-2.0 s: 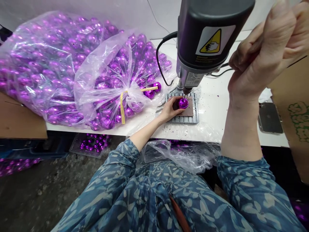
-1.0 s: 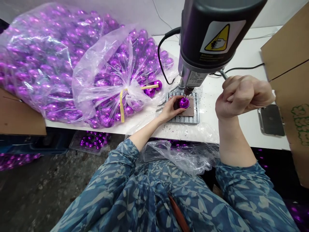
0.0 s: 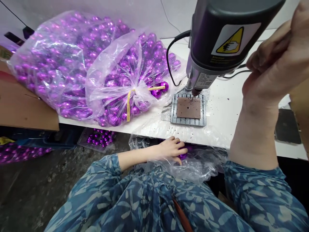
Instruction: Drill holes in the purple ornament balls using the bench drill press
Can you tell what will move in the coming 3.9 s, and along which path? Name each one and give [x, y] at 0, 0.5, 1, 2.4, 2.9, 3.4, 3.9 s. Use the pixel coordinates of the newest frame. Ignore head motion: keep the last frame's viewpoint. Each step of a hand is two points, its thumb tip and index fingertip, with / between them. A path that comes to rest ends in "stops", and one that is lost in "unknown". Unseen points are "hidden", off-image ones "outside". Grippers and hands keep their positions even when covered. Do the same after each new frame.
purple ornament ball: [164, 87] [164, 88] [164, 89] [189, 104] stops
drill press feed lever: [244, 66] [245, 65] [244, 65] [244, 67] [244, 67] [236, 75] [232, 78]
left hand: [188, 160]/[189, 152] [171, 87]/[170, 84] [163, 89]/[163, 81] [191, 110]/[188, 99] stops
right hand: outside/[277, 54] outside/[287, 55] outside/[275, 57] outside/[282, 41] outside/[279, 48] [278, 59]/[254, 88] [250, 87]/[249, 101]

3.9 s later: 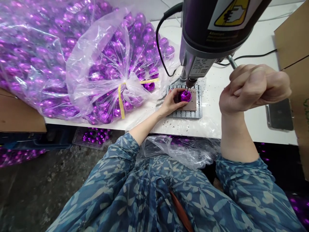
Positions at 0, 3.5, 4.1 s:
purple ornament ball: [150, 86] [186, 96] [186, 97]
drill press feed lever: [232, 63] [249, 39] [241, 53]
right hand: [254, 72]/[249, 89] outside outside/[278, 50]

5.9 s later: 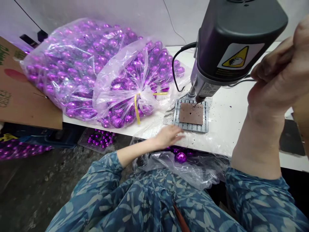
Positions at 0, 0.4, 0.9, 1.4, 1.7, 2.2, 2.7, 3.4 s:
purple ornament ball: hidden hidden [175, 103] [178, 107] [178, 106] [187, 108] [192, 111] [192, 110]
drill press feed lever: [249, 76] [249, 75] [248, 76] [248, 77] [248, 77] [247, 78] [248, 78] [243, 84]
left hand: [183, 135]/[183, 133] [168, 90]/[172, 86] [172, 96]/[175, 96] [181, 103]/[179, 104] [178, 99]/[179, 98] [189, 112]/[186, 103] [193, 118]/[192, 106] [195, 118]/[192, 106]
right hand: [301, 17]/[284, 65] outside/[297, 62] outside/[279, 63] outside/[287, 63] [307, 16]/[294, 53] outside/[297, 56] outside/[286, 52] [297, 54]/[269, 91]

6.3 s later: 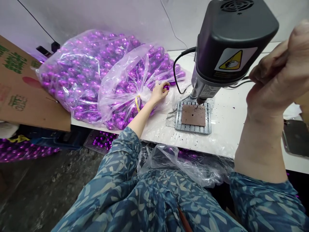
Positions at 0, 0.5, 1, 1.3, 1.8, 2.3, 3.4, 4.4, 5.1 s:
purple ornament ball: [165, 88] [178, 104] [190, 110] [192, 110] [193, 112] [194, 112] [194, 112] [185, 158] hidden
drill press feed lever: [247, 78] [247, 77] [246, 79] [246, 80] [246, 80] [245, 81] [236, 89] [248, 75] [248, 75]
left hand: [167, 92]/[169, 86] [176, 100]/[176, 95] [191, 113]/[186, 104] [194, 116]/[190, 105] [196, 118]/[192, 108] [198, 118]/[193, 108] [197, 118]/[193, 108] [191, 169]/[187, 156] [172, 87]/[174, 85]
right hand: [292, 22]/[284, 61] [298, 18]/[280, 59] outside/[286, 57] outside/[287, 56] outside/[284, 61] outside/[280, 66] [258, 97]/[252, 108] [288, 15]/[287, 55] outside/[287, 57]

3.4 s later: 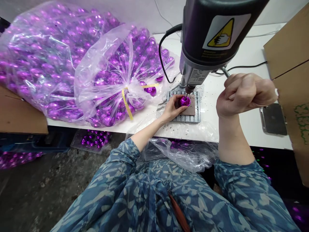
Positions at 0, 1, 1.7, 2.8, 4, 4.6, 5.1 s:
purple ornament ball: [185, 101] [177, 147] hidden hidden hidden hidden hidden
purple ornament ball: [159, 77] [159, 77] [161, 79] [170, 96] [186, 102] stops
drill press feed lever: [226, 73] [238, 55] [239, 53] [239, 56] [238, 58] [230, 70] [226, 74]
left hand: [188, 107]/[183, 97] [183, 157]/[179, 145] [160, 75]/[162, 73] [169, 92]/[168, 87] [187, 109]/[185, 97] stops
right hand: [248, 80]/[240, 92] outside/[280, 28] outside/[280, 32] outside/[294, 17] outside/[290, 21] [271, 54]/[247, 83] [247, 79]/[242, 95]

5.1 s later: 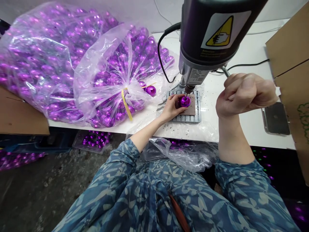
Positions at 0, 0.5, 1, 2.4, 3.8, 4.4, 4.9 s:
purple ornament ball: [185, 101] [185, 101] [178, 149] hidden hidden hidden hidden
purple ornament ball: [151, 91] [151, 91] [151, 91] hidden [185, 101] [184, 102] [177, 144]
drill press feed lever: [226, 73] [227, 72] [237, 56] [237, 58] [226, 73] [230, 66] hidden
left hand: [186, 109]/[185, 97] [187, 108]/[185, 97] [186, 155]/[182, 141] unknown
right hand: [248, 79]/[243, 94] [254, 71]/[248, 91] outside/[280, 24] outside/[282, 23] [247, 77]/[245, 94] [275, 35]/[253, 75] unknown

